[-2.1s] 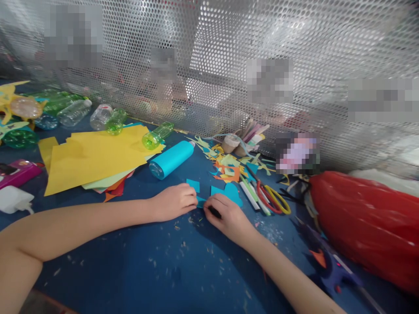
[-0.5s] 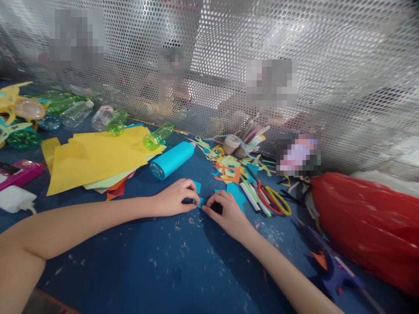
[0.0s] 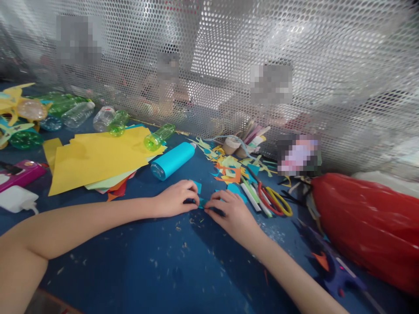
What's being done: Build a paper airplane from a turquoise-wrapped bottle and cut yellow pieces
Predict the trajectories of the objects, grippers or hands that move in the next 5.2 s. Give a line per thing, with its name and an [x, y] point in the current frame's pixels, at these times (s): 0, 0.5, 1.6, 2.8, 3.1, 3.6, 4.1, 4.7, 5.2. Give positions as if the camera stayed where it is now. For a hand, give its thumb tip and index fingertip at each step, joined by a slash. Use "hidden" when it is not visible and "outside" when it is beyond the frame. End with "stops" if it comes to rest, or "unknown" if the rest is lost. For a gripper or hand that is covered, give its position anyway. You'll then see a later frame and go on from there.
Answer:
right hand: [207, 208]/[205, 210] [206, 208]/[205, 212] [211, 209]/[206, 209] [209, 210]/[205, 210] [209, 208]/[206, 209] [208, 206]/[206, 208] [208, 207]/[206, 208] [208, 208]/[205, 210] [210, 201]/[208, 202]

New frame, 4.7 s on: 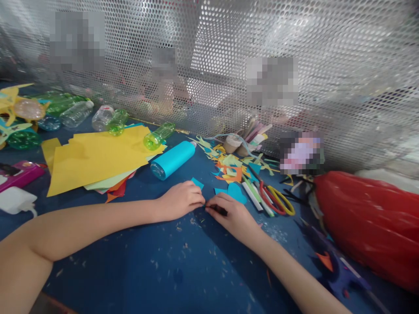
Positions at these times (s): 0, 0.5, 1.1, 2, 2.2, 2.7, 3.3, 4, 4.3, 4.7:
right hand: [209, 208]/[206, 210] [211, 201]/[209, 201] [209, 207]/[209, 214] [206, 202]/[206, 208] [207, 201]/[207, 209] [206, 203]/[208, 207] [207, 201]/[208, 206] [206, 204]/[207, 206] [205, 205]/[207, 207] [243, 203]/[247, 211]

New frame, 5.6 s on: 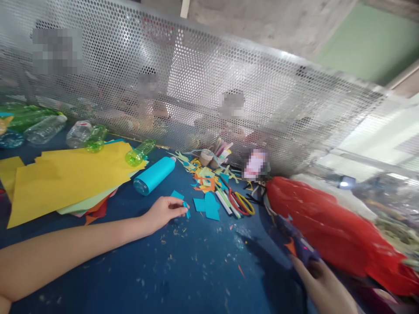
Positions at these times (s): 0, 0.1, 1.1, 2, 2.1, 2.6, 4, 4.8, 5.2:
small turquoise paper piece: [187, 209] [187, 210] [179, 197] [181, 200] [181, 200] [180, 199] [179, 195] [181, 200] [180, 196]
dark blue hot glue gun: [298, 242] [294, 234] [211, 206] [204, 216] stops
left hand: [188, 211]/[189, 211] [188, 210]/[189, 211] [180, 197]/[181, 195] [185, 204]/[183, 205] [184, 204]/[184, 206] [183, 203]/[185, 203] [182, 197]/[180, 196] [183, 205]/[184, 208] [181, 199]/[182, 199]
right hand: [287, 252]/[297, 264] [280, 245]/[286, 247] [200, 216]/[197, 214] [198, 221]/[197, 219] [198, 220]/[196, 220] [198, 221]/[195, 220] [199, 222]/[195, 220] [201, 222]/[198, 218] [200, 222]/[195, 222]

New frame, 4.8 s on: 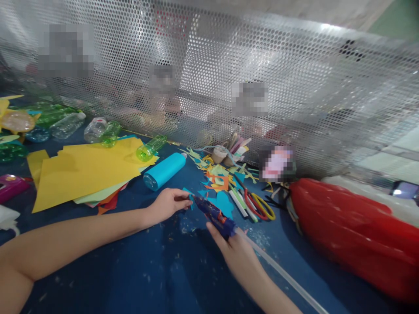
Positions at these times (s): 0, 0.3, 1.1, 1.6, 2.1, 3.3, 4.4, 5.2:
small turquoise paper piece: [191, 198] [189, 193] [188, 195] [190, 194] [191, 195] [195, 202] [197, 204] [196, 206]
dark blue hot glue gun: [218, 218] [215, 218] [252, 208] [270, 223] [295, 245] stops
left hand: [192, 203]/[194, 206] [191, 197]/[192, 197] [190, 191]/[189, 190] [191, 194]/[192, 193] [193, 194]/[192, 192] [196, 203]/[196, 201] [195, 205]/[196, 204] [194, 206]/[197, 206]
right hand: [211, 222]/[208, 218] [210, 222]/[205, 222] [246, 201]/[233, 210] unknown

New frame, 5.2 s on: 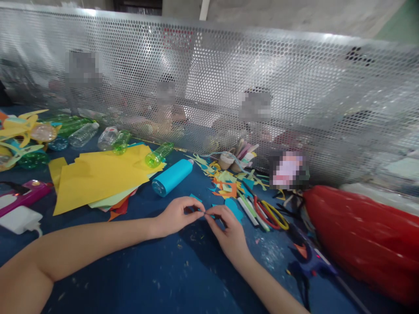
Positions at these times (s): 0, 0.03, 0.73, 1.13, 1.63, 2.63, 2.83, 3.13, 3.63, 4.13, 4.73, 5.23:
small turquoise paper piece: [205, 213] [205, 213] [205, 206] [207, 209] [205, 208] [235, 202] [232, 205] hidden hidden hidden hidden hidden
small turquoise paper square: [196, 198] [196, 198] hidden hidden hidden [193, 208] [194, 208] [194, 209] [206, 214] [204, 222] stops
left hand: [203, 213]/[205, 213] [203, 213]/[205, 212] [202, 205]/[200, 205] [202, 209]/[202, 209] [200, 208]/[199, 207] [192, 209]/[201, 199] [192, 209]/[199, 201] [195, 213]/[201, 204] [202, 212]/[207, 206] [204, 211]/[204, 214] [203, 215]/[205, 216] [204, 217]/[206, 217]
right hand: [208, 216]/[206, 216] [208, 216]/[206, 216] [213, 212]/[211, 209] [210, 213]/[209, 210] [211, 212]/[209, 209] [241, 205]/[241, 208] [238, 202]/[238, 205] [226, 206]/[225, 208] [209, 220]/[206, 211] [212, 217]/[207, 215] [210, 217]/[208, 216] [211, 218]/[208, 219]

